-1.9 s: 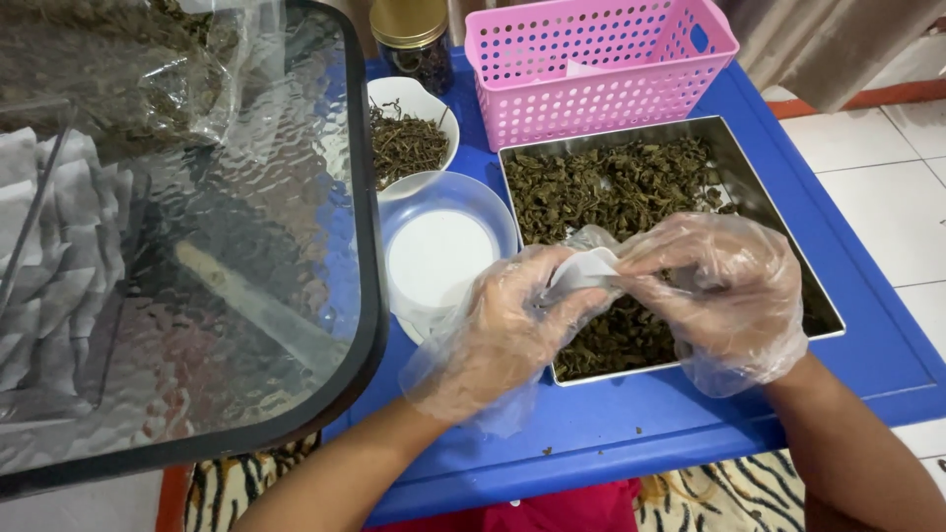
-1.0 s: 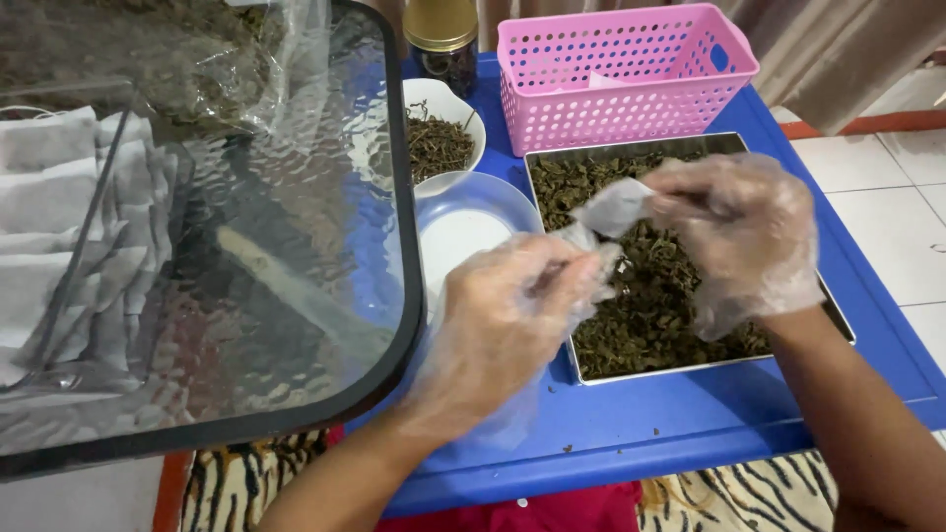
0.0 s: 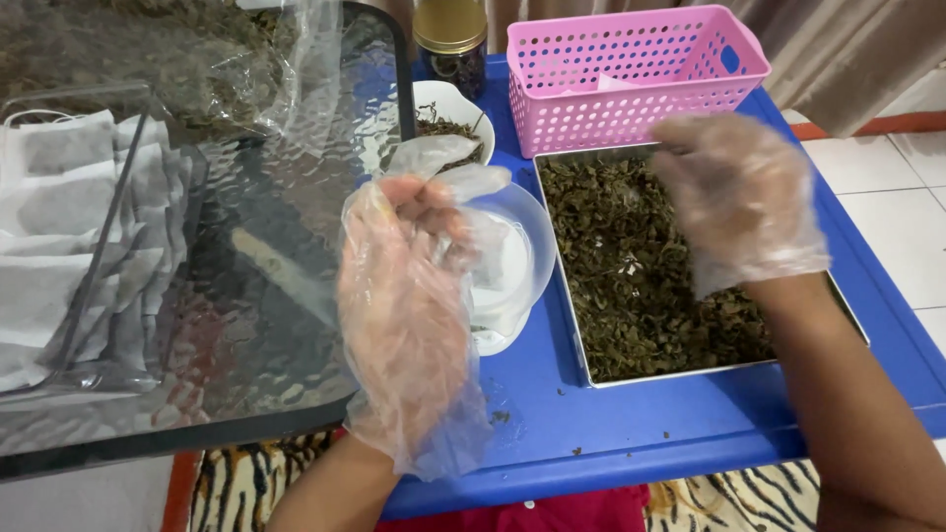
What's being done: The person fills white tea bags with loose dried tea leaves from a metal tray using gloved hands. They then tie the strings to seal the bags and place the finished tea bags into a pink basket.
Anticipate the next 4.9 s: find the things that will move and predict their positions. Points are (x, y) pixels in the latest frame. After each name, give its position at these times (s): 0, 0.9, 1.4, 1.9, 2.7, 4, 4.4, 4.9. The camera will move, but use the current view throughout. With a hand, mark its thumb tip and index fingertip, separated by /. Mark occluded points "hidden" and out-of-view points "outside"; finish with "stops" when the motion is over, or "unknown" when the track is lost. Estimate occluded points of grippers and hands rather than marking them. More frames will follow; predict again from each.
filled white tea bag: (489, 259) (489, 259) (489, 259) (489, 259) (560, 225) (618, 259) (606, 236) (598, 229)
left hand: (383, 210)/(417, 192) (349, 215)/(382, 188) (346, 215)/(382, 190) (362, 217)/(392, 198) (552, 229)/(516, 172) (592, 266)/(600, 243) (592, 254)/(602, 217) (587, 244)/(587, 197)
right hand: (661, 145)/(654, 149) (708, 144)/(703, 135) (691, 151)/(682, 146) (595, 192)/(550, 203) (560, 227)/(563, 204) (623, 263)/(626, 249) (637, 221)/(641, 213) (676, 187)/(681, 192)

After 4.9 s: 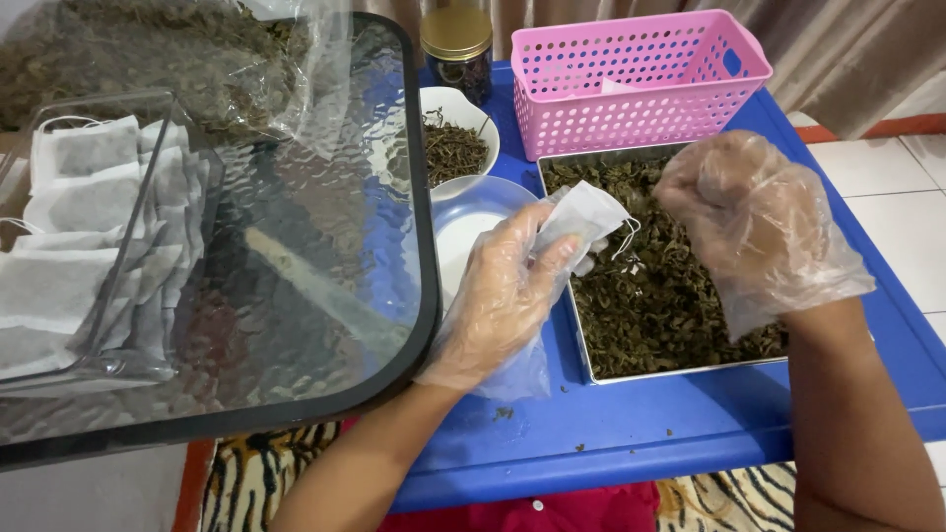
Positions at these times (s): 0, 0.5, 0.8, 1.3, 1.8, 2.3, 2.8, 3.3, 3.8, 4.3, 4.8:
filled white tea bag: (579, 220) (588, 231) (589, 235) (595, 237) (592, 265) (587, 277) (594, 258) (605, 246) (597, 247) (639, 221) (277, 160)
left hand: (576, 238)/(578, 194) (585, 250)/(590, 204) (590, 252)/(596, 225) (592, 258)/(592, 216) (585, 248)/(589, 254) (587, 252)/(590, 260) (600, 257)/(595, 243) (613, 268)/(619, 236) (606, 272)/(604, 251) (590, 279)/(599, 278) (554, 251)/(522, 207)
right hand: (666, 185)/(672, 189) (605, 243)/(617, 221) (609, 236)/(618, 227) (632, 249)/(608, 231) (597, 273)/(605, 248) (592, 279)/(597, 263) (626, 267)/(617, 249) (615, 253)/(609, 210) (617, 240)/(616, 217) (673, 187)/(673, 197) (276, 90)/(279, 110)

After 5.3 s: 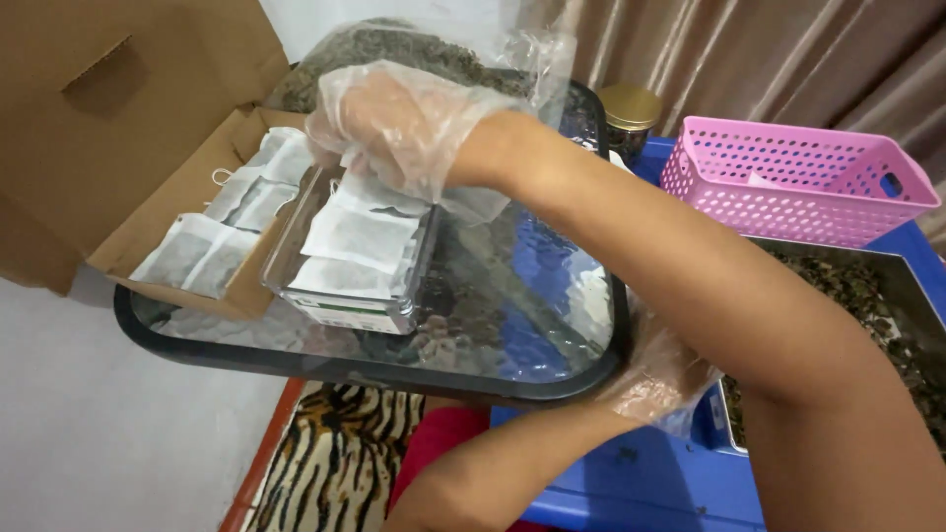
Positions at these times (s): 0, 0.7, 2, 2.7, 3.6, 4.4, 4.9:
filled white tea bag: (370, 192) (393, 180) stops
empty white tea bag: (764, 185) hidden hidden hidden (733, 285) (751, 283) (754, 267)
left hand: (716, 299)/(714, 306) (744, 278)/(715, 252) (743, 255)/(719, 214) (754, 255)/(733, 214) (778, 283)/(760, 254) (830, 320)/(815, 298) (809, 306)/(798, 289)
right hand: (349, 132)/(351, 153) (503, 49)/(491, 55) (784, 177)/(780, 166) (767, 159)/(808, 161) (811, 283)/(799, 288) (828, 298)/(836, 291) (803, 305)/(815, 296)

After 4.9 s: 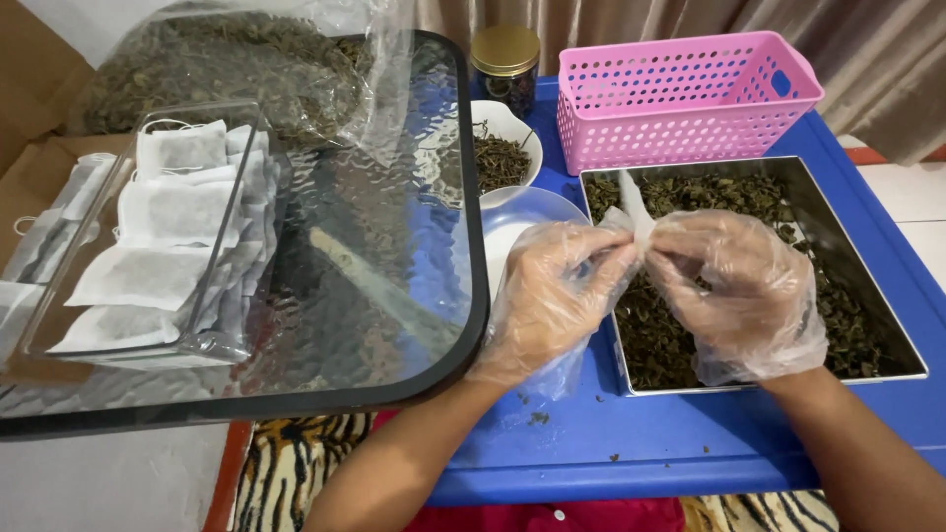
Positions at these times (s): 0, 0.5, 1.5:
empty white tea bag: (636, 210) (658, 219) (646, 232)

